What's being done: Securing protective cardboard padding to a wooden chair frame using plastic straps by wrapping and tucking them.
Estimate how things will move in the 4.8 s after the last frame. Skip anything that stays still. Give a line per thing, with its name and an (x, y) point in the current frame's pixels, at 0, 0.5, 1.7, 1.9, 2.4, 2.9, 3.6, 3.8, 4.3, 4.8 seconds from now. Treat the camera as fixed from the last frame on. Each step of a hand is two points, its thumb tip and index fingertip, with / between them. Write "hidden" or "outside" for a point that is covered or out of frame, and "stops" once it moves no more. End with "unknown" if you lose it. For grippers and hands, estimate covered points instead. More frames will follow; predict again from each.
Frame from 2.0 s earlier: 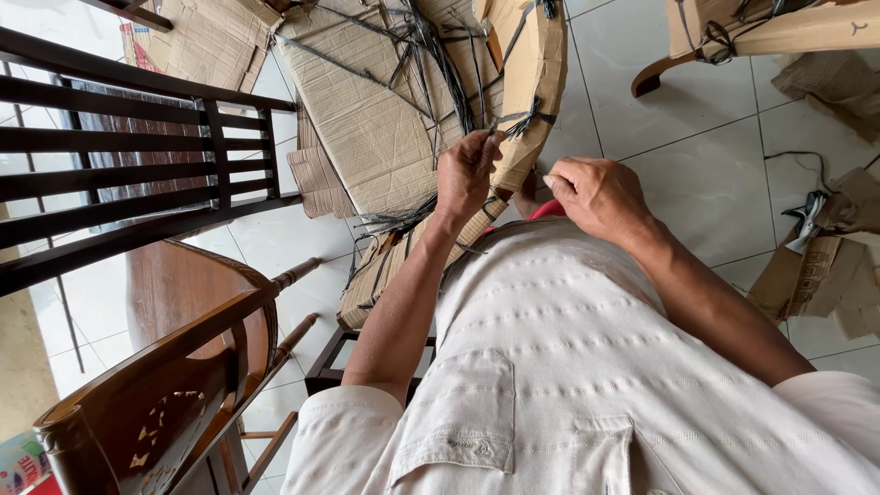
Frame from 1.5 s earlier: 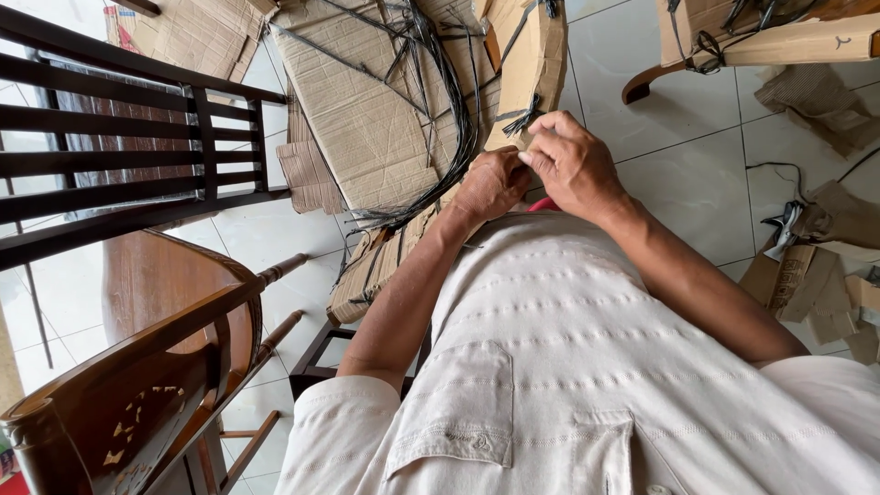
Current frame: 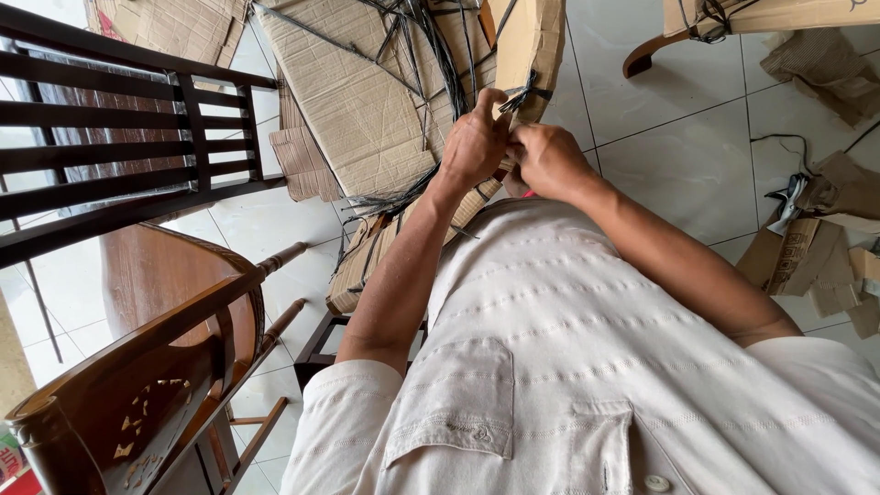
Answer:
short dark plastic strap: (507, 138) (515, 144) (497, 147) (498, 154) (507, 142) (509, 131) stops
left hand: (508, 118)/(505, 102) (513, 152)/(508, 149) (504, 123)/(494, 120) (492, 117)/(494, 121) (500, 146)/(492, 150) (455, 146)/(445, 127) (478, 242)/(479, 241) (444, 243)/(451, 242) (583, 70)/(516, 35) (557, 56)/(523, 52)
right hand: (517, 149)/(517, 155) (510, 140)/(510, 152) (510, 170)/(509, 158) (509, 164)/(510, 164) (526, 143)/(531, 148) (573, 156)/(574, 150) (615, 254)/(621, 248) (616, 205)/(618, 201) (689, 168)/(685, 162) (687, 173)/(680, 170)

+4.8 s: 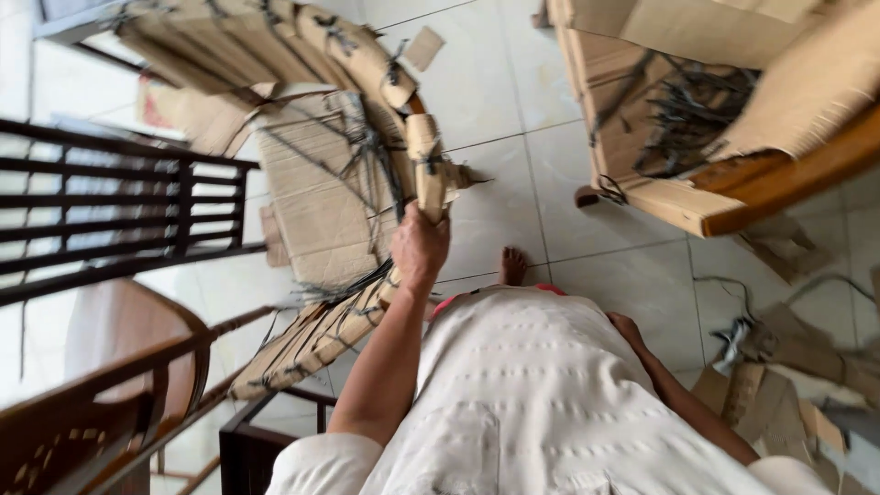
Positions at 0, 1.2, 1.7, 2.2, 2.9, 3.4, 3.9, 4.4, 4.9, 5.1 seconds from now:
long dark plastic strap: hidden hidden hidden (408, 201) (361, 184) (366, 172) (439, 182) (446, 191) (312, 212) (351, 205)
left hand: (448, 218)/(424, 209) (447, 212)/(432, 209) (379, 201)/(390, 206) (417, 216)/(421, 211) (366, 190)/(362, 185) (373, 182)/(362, 173) (409, 197)/(411, 201) (410, 204)/(412, 206) (304, 209)/(315, 194) (345, 199)/(353, 188)
right hand: (595, 314)/(595, 307) (401, 101)/(430, 58) (393, 98)/(378, 44) (385, 92)/(370, 38) (389, 105)/(381, 45) (393, 131)/(344, 90) (465, 161)/(478, 167) (505, 155)/(511, 162) (382, 172)/(373, 145) (365, 235)/(359, 215)

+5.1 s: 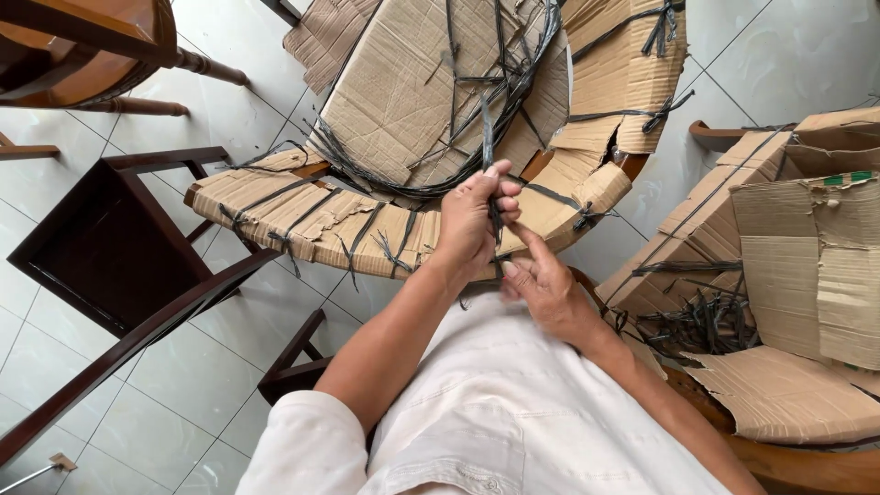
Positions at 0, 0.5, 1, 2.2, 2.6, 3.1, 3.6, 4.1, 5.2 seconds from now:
long dark plastic strap: (490, 179) (500, 210) (504, 266) (529, 252) (506, 237) (549, 247) (585, 253) (569, 251) (541, 164)
left hand: (494, 171)/(506, 165) (486, 156)/(488, 150) (504, 204)/(497, 208) (531, 204)/(508, 210) (498, 207)/(484, 208) (534, 213)/(523, 216) (544, 240)/(547, 226) (510, 198)/(506, 205) (528, 128)/(536, 137)
right hand: (508, 262)/(508, 221) (526, 259)/(512, 238) (542, 317)/(523, 295) (566, 283)/(573, 267) (511, 262)/(499, 261) (550, 267)/(541, 272) (592, 266)/(586, 278) (593, 271)/(586, 280) (586, 286)/(582, 297)

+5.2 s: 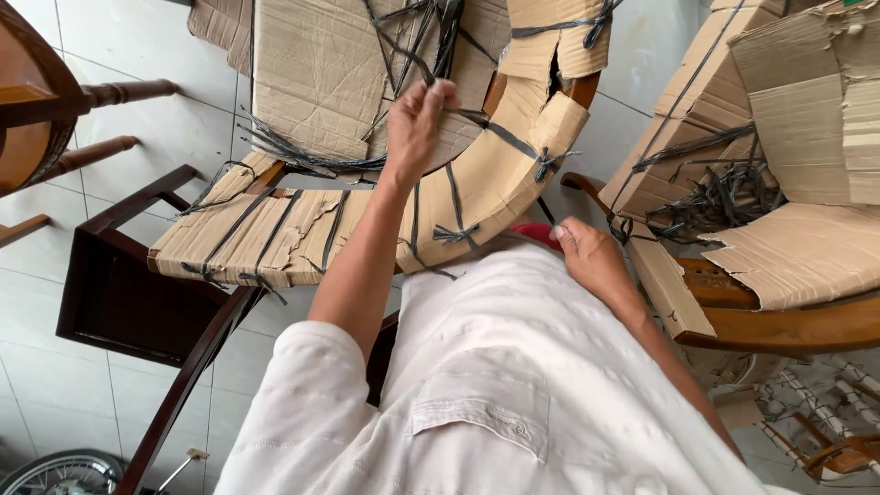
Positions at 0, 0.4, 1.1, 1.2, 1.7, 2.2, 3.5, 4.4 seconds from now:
long dark plastic strap: (474, 118) (460, 168) (517, 224) (511, 218) (516, 213) (517, 202) (512, 214) (515, 223)
left hand: (442, 86)/(457, 91) (432, 147)/(445, 158) (516, 223)/(524, 217) (513, 230)/(503, 228) (525, 218)/(513, 221) (503, 187)/(490, 196) (509, 221)/(491, 210) (513, 206)/(506, 221)
right hand: (562, 232)/(561, 243) (565, 244)/(563, 252) (529, 230)/(540, 242) (522, 224)/(534, 236) (539, 207)/(540, 212) (530, 217)/(527, 197) (497, 204)/(496, 212) (537, 230)/(534, 235)

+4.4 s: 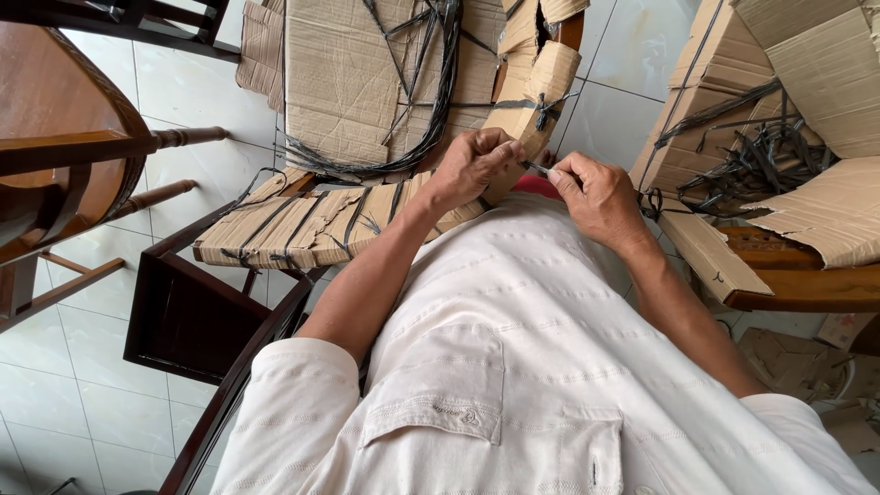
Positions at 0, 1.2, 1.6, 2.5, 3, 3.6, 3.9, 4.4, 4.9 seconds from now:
long dark plastic strap: (531, 165) (529, 142) (519, 135) (524, 145) (519, 138) (507, 149) (507, 150) (528, 157) (527, 151)
left hand: (526, 144)/(521, 163) (532, 139)/(529, 137) (514, 128)/(519, 114) (519, 159)/(528, 121) (507, 149)/(505, 113) (491, 131)/(490, 146) (494, 136)/(480, 156) (510, 128)/(507, 151) (519, 145)/(523, 140)
right hand: (555, 170)/(553, 178) (536, 139)/(532, 148) (518, 144)/(525, 134) (528, 147)/(524, 145) (522, 150)/(526, 142) (529, 137)/(528, 150) (520, 122)/(518, 135) (555, 158)/(552, 170) (542, 143)/(544, 152)

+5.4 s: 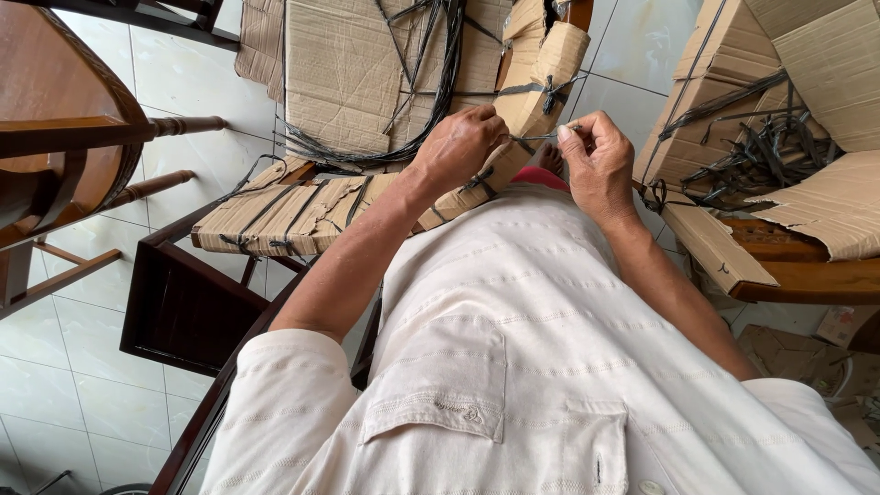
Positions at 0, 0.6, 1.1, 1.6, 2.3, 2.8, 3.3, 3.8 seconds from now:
left hand: (506, 140)/(501, 139) (524, 129)/(518, 150) (527, 152)/(528, 146) (526, 153)/(527, 146) (529, 125)/(526, 115) (518, 127)/(517, 99) (518, 145)/(518, 95) (520, 146)/(529, 103)
right hand: (564, 128)/(566, 134) (563, 142)/(564, 148) (526, 133)/(529, 136) (538, 127)/(531, 126) (534, 129)/(532, 135) (530, 133)/(538, 138) (531, 134)/(529, 127) (526, 140)/(527, 139)

